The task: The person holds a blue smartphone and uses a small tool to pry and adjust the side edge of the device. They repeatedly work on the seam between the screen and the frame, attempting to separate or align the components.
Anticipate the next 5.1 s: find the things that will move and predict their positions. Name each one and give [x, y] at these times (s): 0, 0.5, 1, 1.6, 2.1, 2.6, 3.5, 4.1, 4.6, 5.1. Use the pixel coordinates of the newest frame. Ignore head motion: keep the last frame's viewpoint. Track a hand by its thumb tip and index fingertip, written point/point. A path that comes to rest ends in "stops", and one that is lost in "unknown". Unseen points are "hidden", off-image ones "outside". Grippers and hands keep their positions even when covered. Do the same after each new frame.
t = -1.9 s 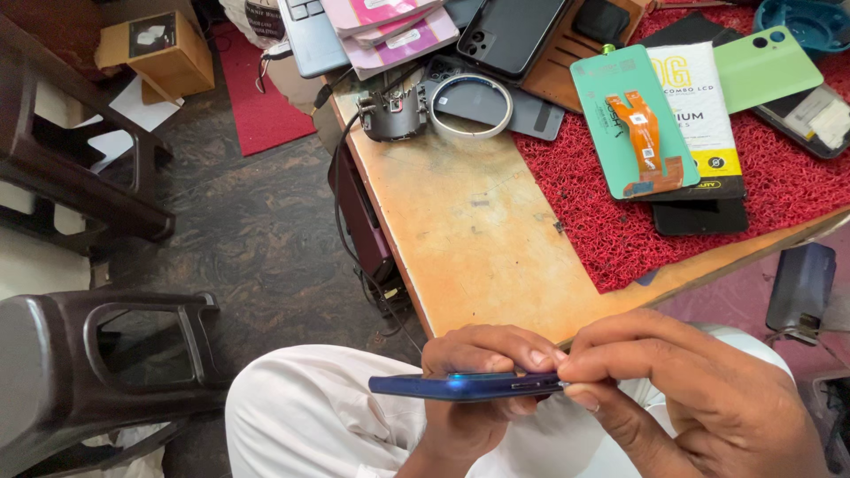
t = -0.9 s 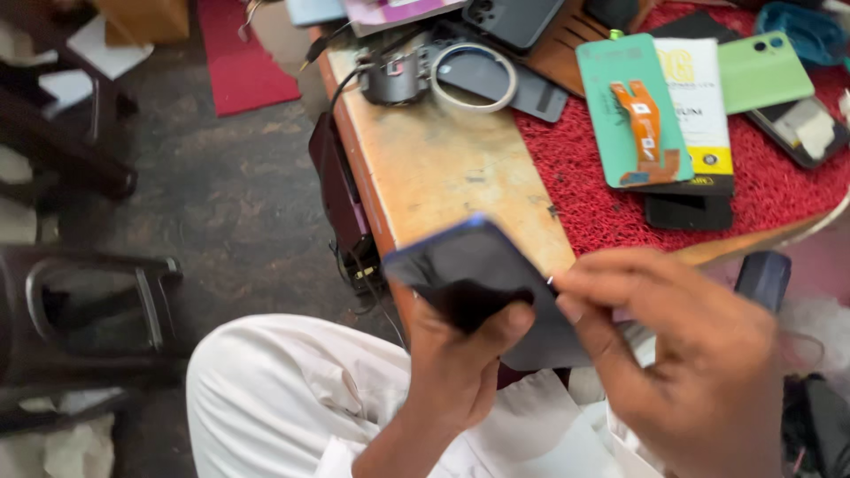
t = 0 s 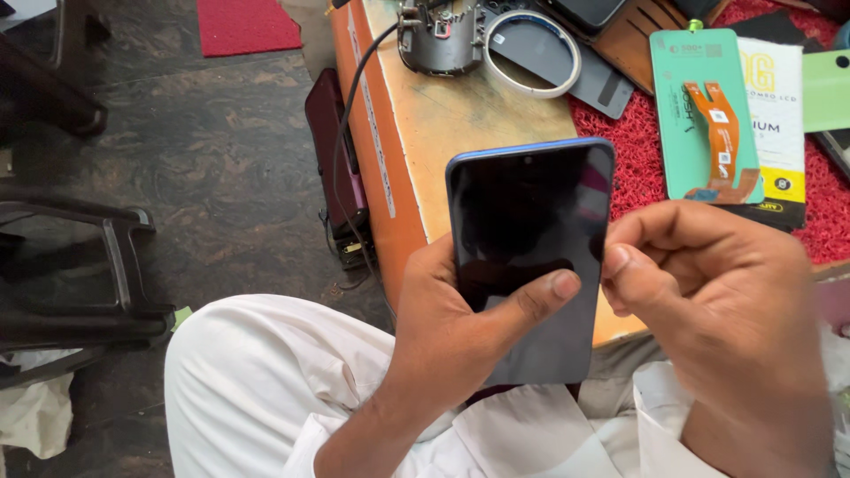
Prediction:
blue smartphone: [529, 259] [547, 266] [536, 263] [545, 272] [540, 274] [549, 287] [494, 198] [502, 205] [500, 232] [505, 325]
left hand: [565, 287]/[551, 249] [583, 289]/[553, 248] [567, 282]/[543, 244] [577, 298]/[552, 254] [569, 295]/[543, 240] [581, 310]/[551, 249] [526, 237]/[510, 188] [522, 217]/[505, 164] [552, 218]/[516, 134] [544, 350]/[541, 307]
right hand: [618, 259]/[611, 246] [624, 253]/[620, 266] [616, 261]/[609, 264] [625, 266]/[616, 281] [639, 269]/[609, 265] [610, 286]/[602, 293] unknown

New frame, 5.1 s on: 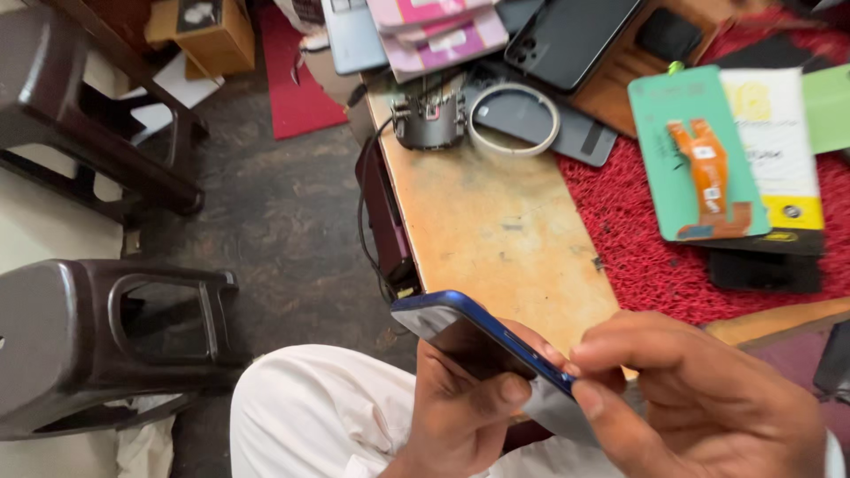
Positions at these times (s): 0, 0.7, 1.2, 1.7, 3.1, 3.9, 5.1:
blue smartphone: [494, 356] [497, 358] [496, 350] [513, 347] [520, 345] stops
tiny blue side button: [567, 378] [578, 388] [573, 375] [574, 340] [570, 339] [569, 337] [578, 343]
left hand: [525, 378]/[529, 337] [544, 402]/[503, 341] [537, 392]/[510, 335] [543, 358]/[543, 301] [528, 343]/[540, 283] [529, 340]/[535, 275] [537, 349]/[546, 292]
right hand: [581, 385]/[584, 330] [588, 397]/[616, 354] [586, 391]/[599, 351] [591, 349]/[601, 310] [583, 345]/[586, 317] [585, 357]/[586, 324] [595, 357]/[596, 334]

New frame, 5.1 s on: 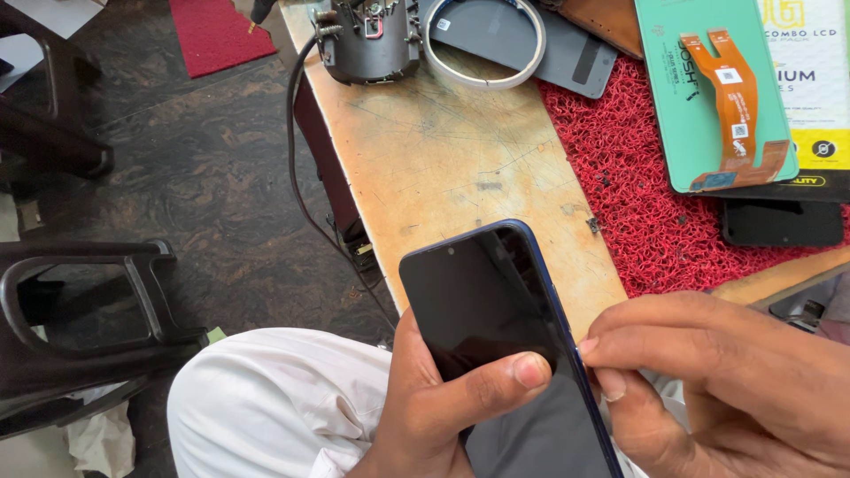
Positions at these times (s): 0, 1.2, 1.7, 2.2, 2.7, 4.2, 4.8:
blue smartphone: [507, 358] [516, 360] [526, 379] [535, 375] [504, 318] [475, 290] [516, 300]
tiny blue side button: [579, 351] hidden [601, 359] hidden hidden hidden hidden
left hand: [536, 371]/[536, 286] [555, 378]/[542, 304] [562, 380]/[539, 306] [588, 385]/[572, 318] [566, 310]/[527, 173] [565, 292]/[562, 129] [596, 315]/[595, 158]
right hand: [601, 367]/[603, 340] [614, 370]/[614, 339] [623, 383]/[611, 349] [611, 362]/[629, 377] [608, 298]/[574, 293] [583, 296]/[558, 301] [589, 303]/[589, 318]

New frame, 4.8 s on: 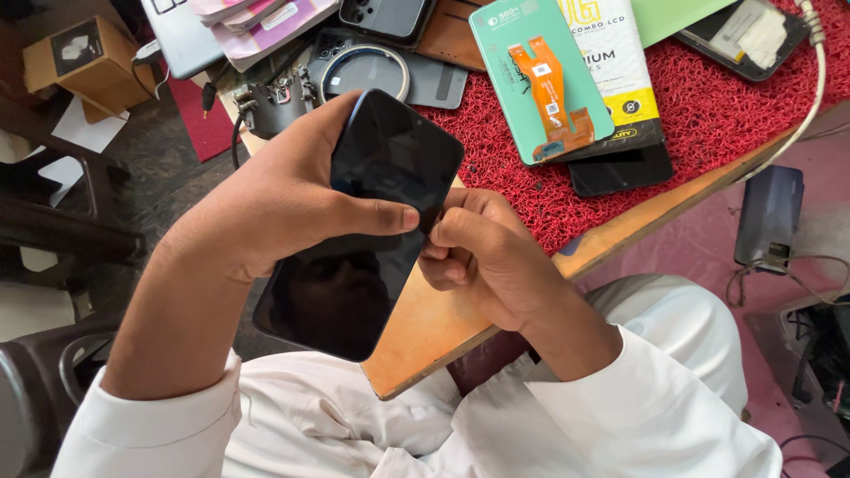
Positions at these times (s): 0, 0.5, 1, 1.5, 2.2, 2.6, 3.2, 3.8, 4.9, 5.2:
blue smartphone: [361, 226] [335, 216] [347, 221] [353, 226] [344, 256] [349, 270] [340, 218] [320, 225] [346, 230] [357, 230]
left hand: [408, 223]/[403, 123] [389, 218]/[386, 102] [400, 221]/[392, 114] [405, 225]/[399, 132] [359, 223]/[345, 142] [355, 234]/[351, 172] [375, 178]/[349, 85] [387, 230]/[399, 161] [407, 243]/[448, 103] [419, 238]/[444, 96]
right hand: [438, 226]/[438, 236] [445, 214]/[429, 218] [425, 220]/[427, 231] [427, 229]/[432, 237] [440, 249]/[427, 207] [431, 258]/[417, 227] [457, 152]/[414, 157] [452, 204]/[407, 208] [434, 237]/[443, 257] [447, 232]/[456, 255]

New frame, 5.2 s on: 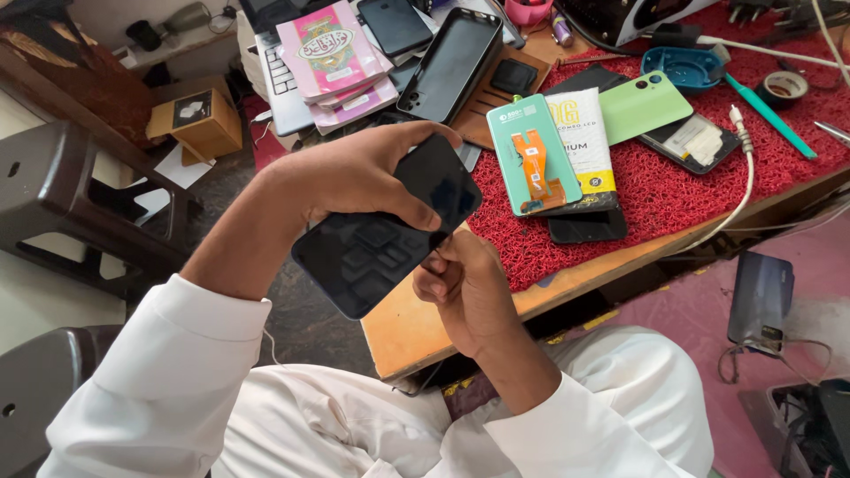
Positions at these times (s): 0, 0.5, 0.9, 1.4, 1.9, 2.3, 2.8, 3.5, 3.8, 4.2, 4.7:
blue smartphone: [386, 226] [370, 225] [353, 257] [330, 258] [342, 277] [359, 282] [372, 282] [371, 283] [363, 285] [356, 289] [358, 281]
tiny blue side button: hidden [437, 248] [426, 259] [414, 270] [423, 255] [430, 242] [434, 230] [433, 224] [434, 228] [435, 233] [437, 239]
left hand: [426, 231]/[453, 151] [413, 224]/[433, 140] [384, 234]/[373, 172] [331, 233]/[314, 183] [328, 250]/[334, 199] [345, 253]/[350, 205] [363, 259]/[369, 212] [364, 258]/[366, 210] [352, 262]/[367, 210] [337, 267]/[366, 218] [337, 262]/[367, 206]
right hand: [447, 241]/[451, 258] [444, 245]/[444, 255] [456, 236]/[463, 244] [427, 238]/[428, 234] [412, 270]/[423, 262] [440, 240]/[439, 232] [448, 227]/[440, 225] [438, 231]/[430, 217] [438, 230]/[434, 219] [444, 224]/[439, 216] [442, 241]/[438, 227]

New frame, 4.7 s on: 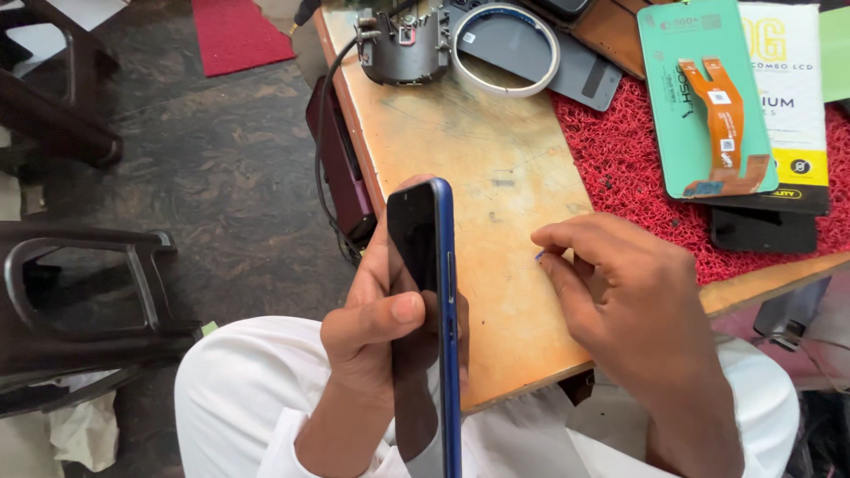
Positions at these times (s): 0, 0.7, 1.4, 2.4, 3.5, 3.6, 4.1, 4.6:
blue smartphone: [428, 332] [428, 325] [434, 341] [467, 343] [476, 331] [474, 329] [476, 327] [479, 323]
tiny blue side button: [539, 256] [537, 266] hidden [555, 338] [550, 324] stops
left hand: [406, 309]/[435, 183] [412, 311]/[431, 189] [422, 318]/[437, 194] [487, 335]/[434, 199] [504, 322]/[433, 197] [501, 322]/[433, 197] [501, 322]/[433, 197] [507, 318]/[436, 201]
right hand: [547, 261]/[547, 238] [556, 265]/[556, 241] [525, 285]/[547, 275] [572, 344]/[579, 319] [569, 344]/[563, 307] [572, 348]/[564, 310] [569, 342]/[565, 307] [574, 333]/[568, 300]

